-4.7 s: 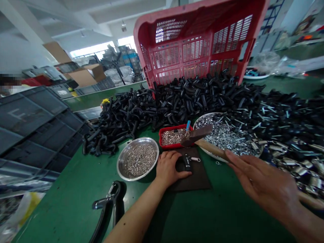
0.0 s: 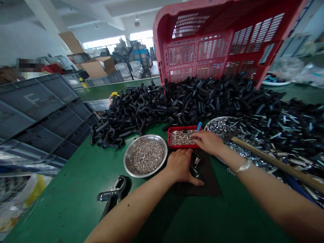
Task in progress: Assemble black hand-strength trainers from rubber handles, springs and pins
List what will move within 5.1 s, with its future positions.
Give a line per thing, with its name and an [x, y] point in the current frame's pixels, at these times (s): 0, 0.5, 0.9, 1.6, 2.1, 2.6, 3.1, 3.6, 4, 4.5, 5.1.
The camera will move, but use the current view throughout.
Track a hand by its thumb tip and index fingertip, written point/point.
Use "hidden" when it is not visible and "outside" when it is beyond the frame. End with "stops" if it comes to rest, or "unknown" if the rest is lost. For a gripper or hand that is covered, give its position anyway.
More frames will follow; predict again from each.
wooden-handled hammer: [266, 157] [266, 157] [266, 157] [266, 157] [266, 157] [266, 157] [266, 157] [266, 157] [266, 157] [266, 157] [256, 169]
black hooked handle: hidden hidden [182, 161] [182, 161] [185, 167] hidden hidden hidden hidden hidden hidden
left hand: [203, 186]/[192, 151] [199, 181]/[192, 147] [182, 142]/[180, 139] [184, 143]/[186, 143] [188, 161]/[187, 160] [188, 162]/[187, 161] [194, 162]/[191, 162] [194, 166]/[189, 165] [201, 192]/[191, 164] [202, 190]/[189, 154] [203, 188]/[189, 155]
right hand: [195, 141]/[192, 138] [190, 136]/[188, 137] [192, 138]/[191, 139] [201, 158]/[202, 160] [201, 161]/[200, 162] [203, 162]/[198, 162] [204, 163]/[199, 161] [206, 165]/[200, 160] [211, 168]/[204, 159] [221, 164]/[216, 153] [252, 173]/[244, 156]

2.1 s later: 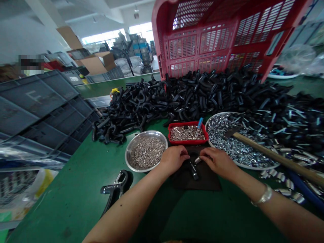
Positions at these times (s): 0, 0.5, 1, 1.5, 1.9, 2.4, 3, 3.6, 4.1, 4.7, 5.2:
wooden-handled hammer: [267, 153] [267, 153] [267, 153] [267, 153] [267, 153] [267, 153] [257, 164] [264, 161] [275, 156] stops
left hand: [189, 157]/[188, 155] [189, 157]/[188, 157] [194, 157]/[191, 158] [194, 161]/[190, 160] [201, 186]/[191, 159] [202, 184]/[190, 150] [203, 183]/[190, 150] [202, 183]/[189, 152] [200, 171]/[190, 158] [185, 154]/[183, 147] [184, 155]/[183, 147]
right hand: [201, 156]/[200, 157] [203, 158]/[199, 157] [205, 158]/[199, 156] [207, 160]/[200, 155] [211, 163]/[205, 154] [222, 159]/[217, 149] [254, 168]/[246, 151] [257, 163]/[253, 144] [211, 161]/[202, 154] [199, 151]/[199, 151] [197, 124]/[200, 117]

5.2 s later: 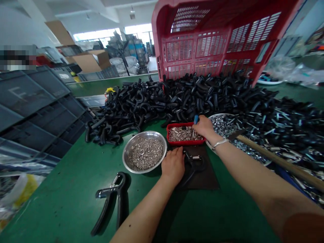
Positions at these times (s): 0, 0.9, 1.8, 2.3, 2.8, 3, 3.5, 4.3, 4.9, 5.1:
black handle with spring attached: [195, 168] [191, 168] [193, 170] [189, 174] [189, 174] [189, 174] [189, 174] [194, 170] stops
blue-handled screwdriver: [196, 122] [208, 149] [205, 147] [192, 122] stops
left hand: [183, 155]/[182, 147] [183, 155]/[182, 147] [183, 154]/[184, 147] [159, 155]/[158, 155] [150, 148]/[150, 149] [151, 147]/[150, 147] [165, 147]/[166, 147] [186, 158]/[186, 157] stops
right hand: [195, 124]/[198, 118] [199, 152]/[200, 151] [197, 148]/[198, 149] [183, 130]/[191, 132] [154, 146]/[156, 146] [154, 147]/[156, 146] [176, 144]/[175, 146] [205, 158]/[200, 155] [207, 162]/[199, 159] [208, 162]/[198, 159]

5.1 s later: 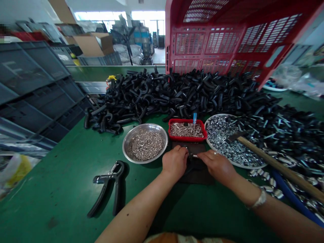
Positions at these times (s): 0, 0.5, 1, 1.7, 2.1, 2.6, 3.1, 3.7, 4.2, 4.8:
wooden-handled hammer: [270, 160] [270, 160] [270, 160] [270, 160] [270, 160] [270, 160] [270, 160] [270, 160] [277, 159] [267, 182]
black handle with spring attached: [195, 165] [192, 167] [189, 167] [188, 167] [188, 168] [194, 168] [197, 168] [194, 169] [202, 168] [199, 170]
black hooked handle: hidden hidden hidden hidden hidden hidden hidden hidden [191, 160] [185, 161]
left hand: [187, 153]/[186, 153] [194, 150]/[192, 154] [186, 148]/[186, 149] [184, 153]/[183, 152] [183, 153]/[186, 148] [188, 159]/[199, 147] [190, 160]/[206, 152] [184, 166]/[196, 155] [196, 180]/[196, 163] [192, 181]/[195, 162]
right hand: [207, 158]/[197, 155] [195, 153]/[193, 152] [192, 158]/[191, 157] [195, 161]/[189, 159] [196, 164]/[190, 160] [201, 172]/[194, 162] [203, 173]/[195, 163] [208, 170]/[201, 159] [278, 164]/[280, 160] [268, 196]/[265, 172]

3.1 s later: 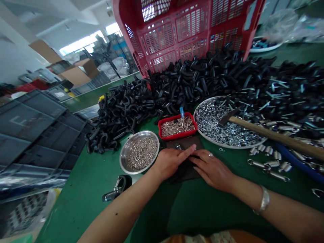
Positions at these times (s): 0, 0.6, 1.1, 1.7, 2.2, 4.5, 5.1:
wooden-handled hammer: [265, 132] [265, 132] [272, 130] [251, 163] [243, 173] [277, 118] [277, 118]
black handle with spring attached: [188, 164] [185, 166] [193, 162] [193, 164] [193, 163] [121, 179] [121, 179]
black hooked handle: hidden hidden [180, 158] [175, 161] [176, 160] [107, 182] [107, 182]
left hand: [181, 158]/[194, 146] [178, 165]/[186, 151] [188, 177]/[188, 159] [186, 178]/[187, 159] [186, 176]/[187, 157] [187, 189]/[190, 172] [246, 142]/[245, 137]
right hand: [197, 167]/[188, 159] [200, 163]/[191, 154] [275, 136]/[279, 130] [259, 177]/[247, 154] [257, 179]/[237, 159] [253, 98]/[255, 98] [273, 132]/[266, 134]

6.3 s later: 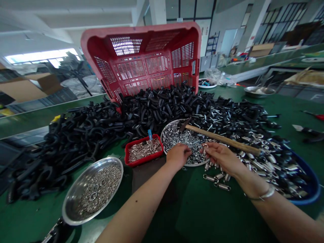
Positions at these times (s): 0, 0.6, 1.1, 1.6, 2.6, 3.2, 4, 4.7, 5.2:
steel coil spring: [205, 150] [199, 152] [199, 152] [187, 153] [186, 157] [196, 156] [193, 151] [165, 161] [163, 160]
small metal eye nut: hidden [174, 142] [188, 152] [181, 157] [184, 165] [191, 160] [186, 155] [158, 166] [159, 171]
black rubber handle: hidden hidden hidden hidden hidden hidden [163, 163] [163, 183] [155, 189]
left hand: [191, 152]/[190, 152] [181, 150]/[183, 146] [189, 153]/[188, 152] [184, 158]/[181, 158] [187, 167]/[185, 165] [147, 134]/[148, 128] [160, 145]/[166, 148] [160, 162]/[166, 171] [152, 161]/[161, 174]
right hand: [203, 149]/[201, 147] [200, 148]/[200, 149] [200, 150]/[200, 149] [188, 155]/[188, 150] [185, 158]/[183, 151] [192, 159]/[190, 148] [189, 153]/[187, 147] [163, 163]/[160, 159] [162, 156]/[162, 155]

